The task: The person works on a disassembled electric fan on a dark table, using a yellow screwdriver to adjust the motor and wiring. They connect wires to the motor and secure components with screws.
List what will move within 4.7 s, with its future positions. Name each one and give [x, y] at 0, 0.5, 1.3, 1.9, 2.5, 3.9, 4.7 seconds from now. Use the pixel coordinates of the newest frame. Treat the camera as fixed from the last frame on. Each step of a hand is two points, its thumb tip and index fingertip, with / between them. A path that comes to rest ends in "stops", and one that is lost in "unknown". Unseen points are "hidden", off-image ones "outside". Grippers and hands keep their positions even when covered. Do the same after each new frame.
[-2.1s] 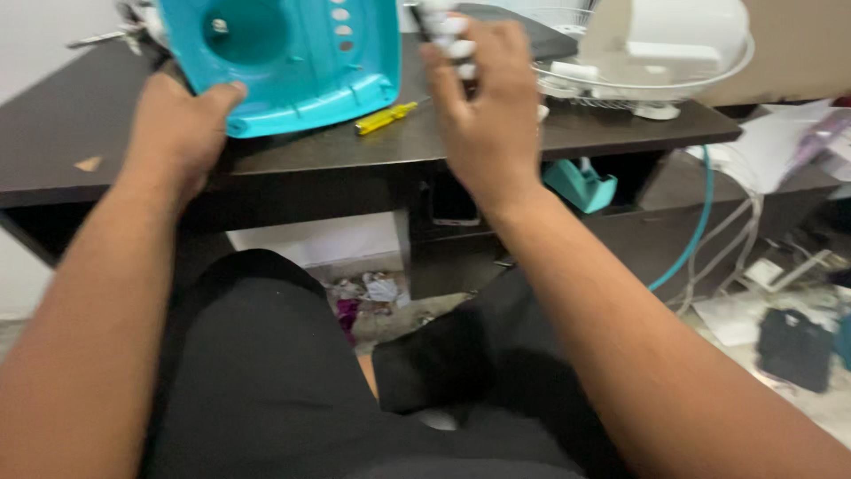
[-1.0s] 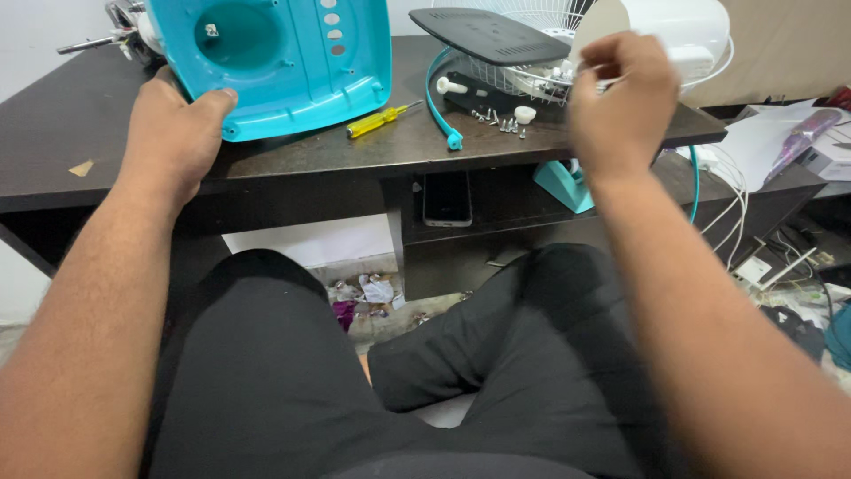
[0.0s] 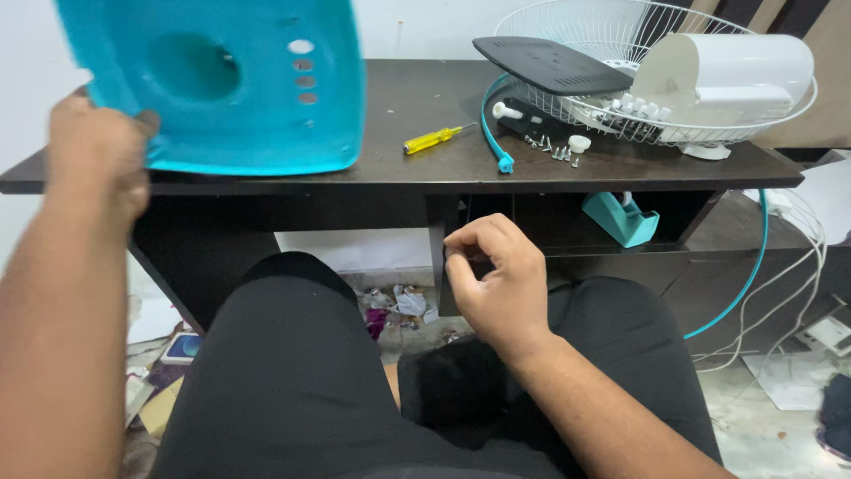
teal fan stand with attached motor: [213, 73] [161, 88] [88, 69] [43, 85] [61, 110] [62, 95] [48, 99]
white plastic wing knob: hidden hidden [206, 85] [223, 107] [253, 109] [247, 92] [246, 101]
left hand: [152, 118]/[134, 86] [63, 6]/outside [172, 139]/[79, 41] [47, 186]/outside outside outside outside
right hand: [456, 253]/[451, 244] [438, 201]/[439, 193] [371, 136]/[379, 132] [375, 135]/[380, 128] [361, 134]/[373, 72] [370, 152]/[358, 85] [320, 121]/[335, 77]

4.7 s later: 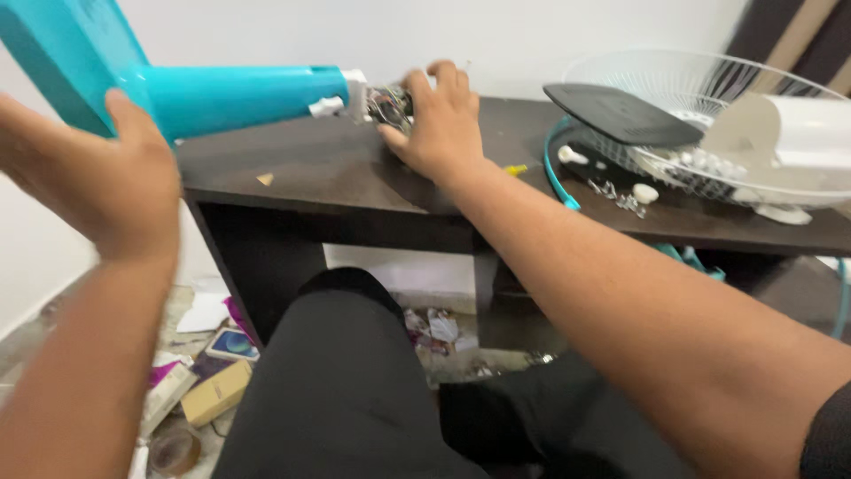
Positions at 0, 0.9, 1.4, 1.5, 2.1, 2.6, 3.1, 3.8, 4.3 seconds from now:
teal fan stand with attached motor: [166, 96] [177, 87] [176, 90] [174, 92] [164, 85] [176, 83] [183, 67] [178, 58] [178, 57]
white plastic wing knob: [326, 106] [329, 91] [330, 92] [330, 93] [323, 90] [329, 90] [333, 76] [346, 75] [343, 72]
left hand: [100, 120]/outside [311, 54]/[313, 74] [314, 57]/[309, 75] [313, 56]/[310, 75] [305, 53]/[307, 67] [308, 54]/[313, 69] [320, 51]/[333, 71] [333, 49]/[344, 82] [324, 43]/[344, 73]
right hand: [387, 129]/[407, 89] [414, 93]/[420, 89] [415, 81]/[424, 70] [401, 101]/[421, 86] [416, 28]/[425, 51] [415, 22]/[425, 14] [398, 133]/[414, 73] [407, 118]/[429, 76] [399, 87]/[415, 93]

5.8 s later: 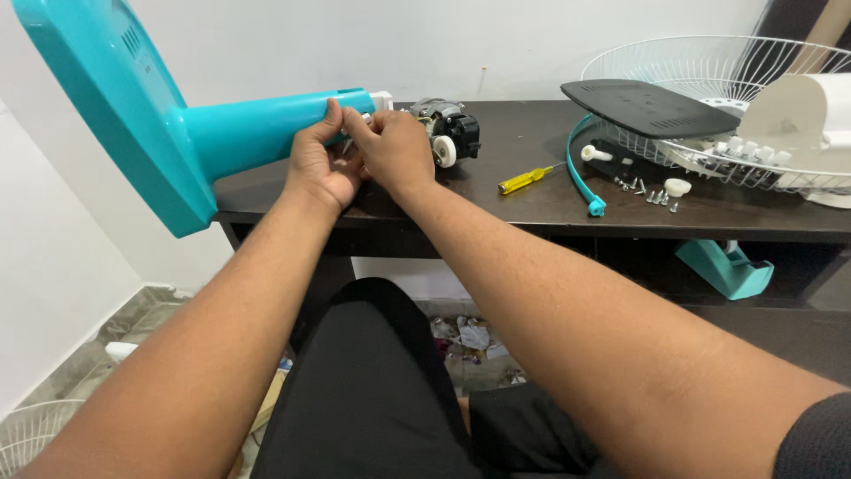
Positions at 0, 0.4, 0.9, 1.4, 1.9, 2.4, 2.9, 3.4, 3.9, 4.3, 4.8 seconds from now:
teal fan stand with attached motor: [206, 137] [210, 131] [215, 134] [218, 130] [218, 127] [221, 136] [223, 132] [223, 132] [226, 123] stops
white plastic wing knob: [359, 121] [370, 116] [362, 117] [373, 117] [368, 114] [371, 125] [368, 111] [368, 115] [374, 114] [378, 115] [384, 116]
left hand: [330, 98]/[345, 112] [331, 101]/[334, 104] [334, 104]/[335, 110] [334, 104]/[340, 108] [339, 108]/[346, 109] [343, 114]/[352, 120] [323, 101]/[343, 109] [337, 107]/[348, 111] [349, 108]/[353, 109] stops
right hand: [343, 114]/[358, 151] [349, 113]/[366, 142] [372, 130]/[366, 110] [351, 112]/[382, 141] [354, 108]/[373, 148] [357, 116]/[364, 144] [392, 121]/[387, 102] [367, 106]/[381, 151] [363, 107]/[390, 148] [386, 124]/[379, 105] [367, 108]/[391, 138]

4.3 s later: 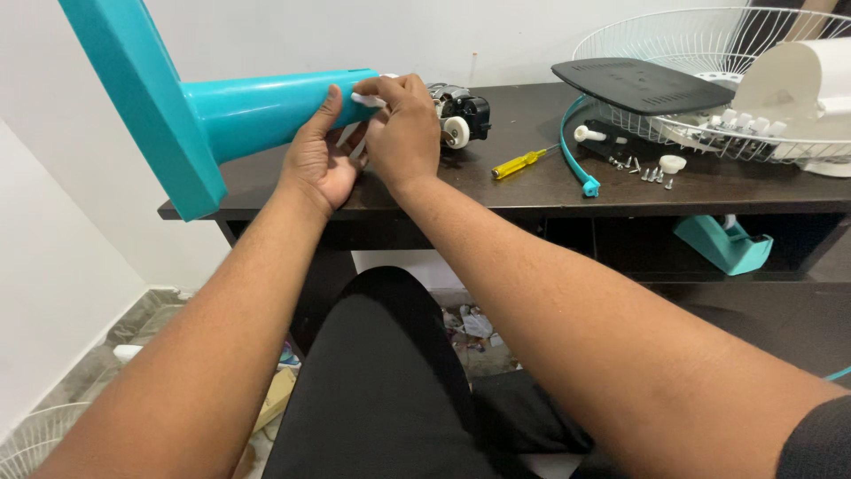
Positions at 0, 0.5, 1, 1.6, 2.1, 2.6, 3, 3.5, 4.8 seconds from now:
teal fan stand with attached motor: [213, 117] [212, 116] [214, 118] [216, 111] [214, 109] [214, 113] [216, 114] [215, 116] [201, 140]
left hand: [330, 92]/[343, 92] [333, 91]/[341, 94] [332, 92]/[341, 94] [341, 92]/[341, 91] [342, 91]/[340, 91] [340, 92]/[343, 90] [339, 93]/[341, 92] [334, 94]/[339, 93] [296, 103]/[301, 106]
right hand: [376, 108]/[367, 88] [355, 91]/[382, 122] [390, 106]/[383, 94] [364, 95]/[379, 119] [384, 105]/[388, 94] [374, 108]/[371, 93] [377, 93]/[365, 92] [382, 105]/[377, 91] [472, 57]/[484, 85]

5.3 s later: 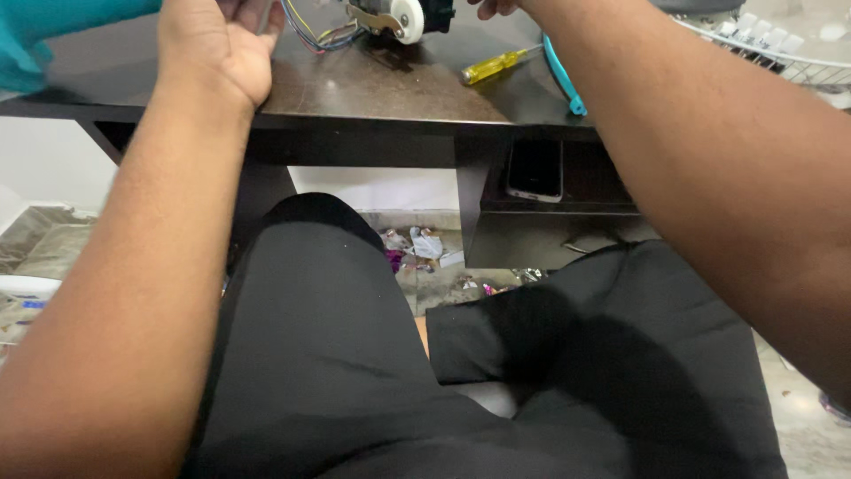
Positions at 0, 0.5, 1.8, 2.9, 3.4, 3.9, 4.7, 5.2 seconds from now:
teal fan stand with attached motor: outside [64, 6] outside outside outside outside outside outside
yellow screwdriver: [496, 65] [496, 65] outside outside outside outside outside outside

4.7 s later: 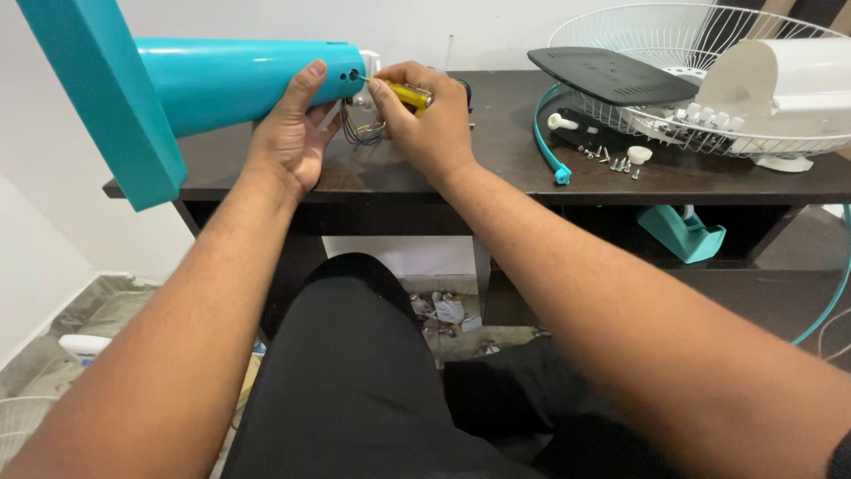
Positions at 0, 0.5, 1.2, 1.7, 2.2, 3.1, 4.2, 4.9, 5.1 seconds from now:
teal fan stand with attached motor: [173, 87] [170, 89] [167, 83] [167, 85] [149, 95] [162, 89] [154, 82] stops
yellow screwdriver: [402, 92] [397, 84] [402, 81] [377, 78] [377, 66] [377, 76] [383, 97] [390, 98] [396, 100]
left hand: [319, 75]/[311, 62] [314, 74]/[303, 60] [316, 72]/[306, 55] [320, 71]/[309, 61] [292, 67]/[296, 65] [309, 75]/[301, 66] stops
right hand: [374, 89]/[375, 88] [365, 89]/[375, 76] [370, 75]/[390, 72] [377, 64]/[387, 92] [358, 63]/[366, 66] [362, 74]/[369, 77] [365, 100]/[366, 91] [360, 89]/[372, 81] [371, 85]/[387, 94]

